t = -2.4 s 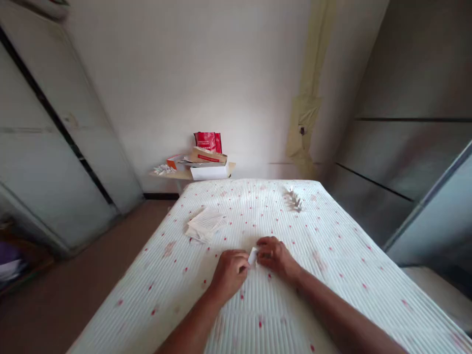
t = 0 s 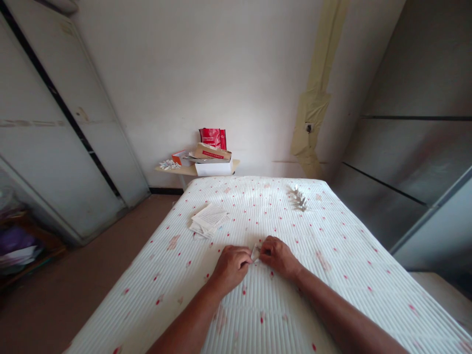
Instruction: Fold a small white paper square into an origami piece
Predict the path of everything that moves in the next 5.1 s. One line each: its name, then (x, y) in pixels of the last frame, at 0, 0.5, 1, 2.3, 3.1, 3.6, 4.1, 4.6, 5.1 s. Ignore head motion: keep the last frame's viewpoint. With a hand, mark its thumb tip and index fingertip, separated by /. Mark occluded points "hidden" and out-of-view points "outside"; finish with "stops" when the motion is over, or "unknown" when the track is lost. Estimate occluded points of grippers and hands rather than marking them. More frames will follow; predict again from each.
small folded white paper: (255, 255) (252, 260) (252, 275) (238, 277) stops
left hand: (245, 263)/(253, 268) (241, 257)/(251, 259) (236, 271)/(248, 276) (229, 275)/(243, 267) (227, 281)/(232, 264) (229, 284)/(233, 264) (228, 283)/(233, 259) stops
right hand: (265, 255)/(265, 261) (260, 261)/(262, 265) (261, 263)/(259, 263) (251, 280)/(243, 283) (246, 274)/(244, 276) stops

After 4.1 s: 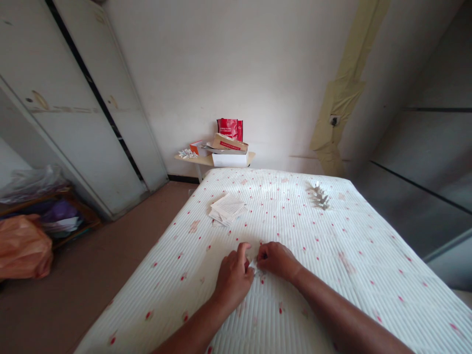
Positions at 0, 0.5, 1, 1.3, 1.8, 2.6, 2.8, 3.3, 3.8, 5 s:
small folded white paper: (253, 265) (253, 264) (253, 264) (253, 264) (252, 264) (252, 264) (254, 263) (259, 267) (263, 263) (260, 260)
left hand: (245, 270)/(250, 249) (245, 268)/(249, 246) (247, 270)/(250, 246) (248, 270)/(251, 245) (247, 270)/(250, 244) (247, 270)/(249, 245) (248, 270)/(249, 246) (249, 267)/(257, 247) (259, 266)/(262, 254) (253, 265)/(263, 264)
right hand: (263, 264)/(260, 264) (263, 263)/(260, 264) (263, 264)/(260, 263) (263, 264)/(260, 261) (262, 268)/(261, 262) (261, 261)/(261, 258) (263, 259)/(263, 259) (273, 273)/(268, 277) (277, 269)/(268, 267) (267, 261)/(264, 267)

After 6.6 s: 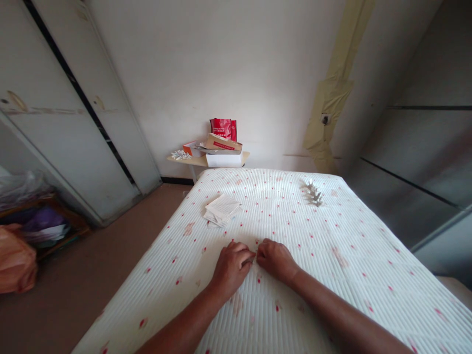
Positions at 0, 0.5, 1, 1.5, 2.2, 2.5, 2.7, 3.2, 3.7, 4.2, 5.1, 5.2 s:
small folded white paper: (255, 256) (255, 256) (255, 256) (257, 256) (258, 257) (260, 257) (260, 257) (260, 257) (259, 255) (257, 254) (257, 246) (257, 246)
left hand: (249, 261)/(256, 260) (248, 264)/(258, 265) (250, 268)/(256, 266) (254, 270)/(258, 269) (254, 269)/(260, 269) (253, 270)/(259, 269) (254, 270)/(259, 269) (254, 270)/(258, 269) (253, 270)/(258, 270) (247, 260)/(253, 263) (246, 245)/(250, 249) (249, 245)/(252, 251)
right hand: (262, 253)/(261, 258) (262, 253)/(261, 257) (262, 255)/(260, 259) (266, 258)/(262, 257) (269, 259)/(263, 255) (274, 258)/(264, 253) (270, 254)/(264, 249) (274, 255)/(265, 251) (270, 259)/(265, 253) (263, 260)/(258, 245) (265, 246)/(262, 250) (264, 246)/(264, 252)

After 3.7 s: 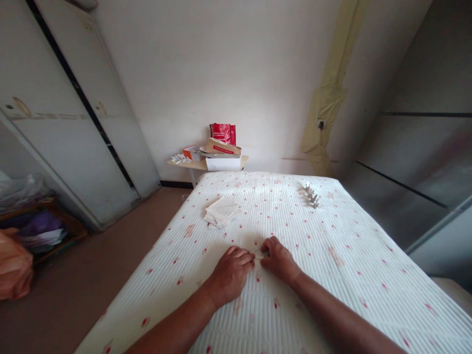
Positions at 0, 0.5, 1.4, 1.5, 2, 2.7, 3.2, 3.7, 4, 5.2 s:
small folded white paper: (258, 257) (256, 255) (256, 247) (255, 247) (256, 253) stops
left hand: (252, 271)/(257, 271) (247, 261)/(252, 264) (245, 246)/(249, 250) (248, 246)/(250, 252) (253, 261)/(252, 267) (250, 268)/(256, 270) (250, 270)/(256, 272) (252, 273)/(257, 270) (252, 271)/(258, 269) (256, 262)/(255, 268)
right hand: (269, 260)/(264, 254) (262, 261)/(256, 247) (263, 247)/(261, 251) (263, 247)/(263, 253) (261, 260)/(263, 265) (266, 259)/(264, 266) (266, 256)/(265, 259) (266, 257)/(264, 259) (271, 257)/(267, 256) (267, 249)/(252, 251)

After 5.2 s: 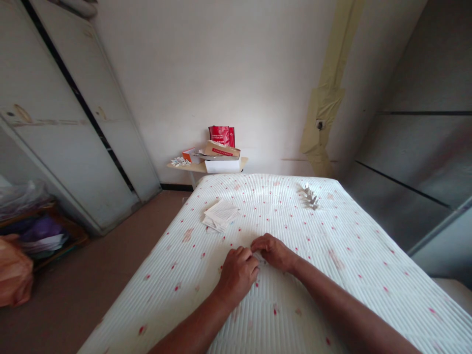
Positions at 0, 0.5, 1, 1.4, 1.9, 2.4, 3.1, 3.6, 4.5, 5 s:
small folded white paper: (257, 256) (262, 267) (258, 266) (257, 262) (254, 261) stops
left hand: (255, 266)/(255, 272) (261, 280)/(257, 268) (250, 275)/(256, 270) (249, 270)/(256, 274) (247, 267)/(255, 273) (243, 267)/(255, 272) (246, 270)/(253, 270) stops
right hand: (267, 252)/(251, 255) (280, 266)/(263, 265) (269, 267)/(258, 267) (266, 264)/(259, 267) (264, 261)/(259, 266) (264, 261)/(260, 264) stops

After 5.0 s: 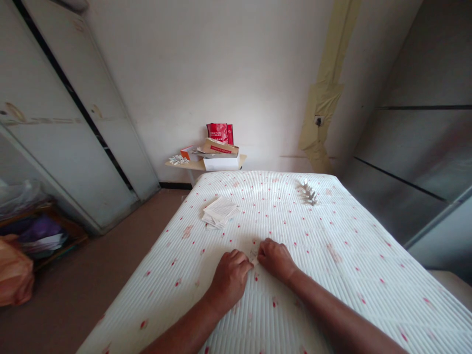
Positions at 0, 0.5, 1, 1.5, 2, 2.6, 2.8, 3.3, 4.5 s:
left hand: (249, 267)/(254, 273) (244, 272)/(255, 272) (246, 273)/(254, 275) (248, 275)/(253, 279) (248, 276)/(253, 279) (240, 274)/(246, 277) (245, 263)/(245, 264) (239, 267)/(240, 265) (244, 264)/(247, 254)
right hand: (264, 255)/(261, 257) (260, 260)/(261, 257) (268, 258)/(263, 255) (262, 258)/(262, 252) (256, 254)/(258, 246) stops

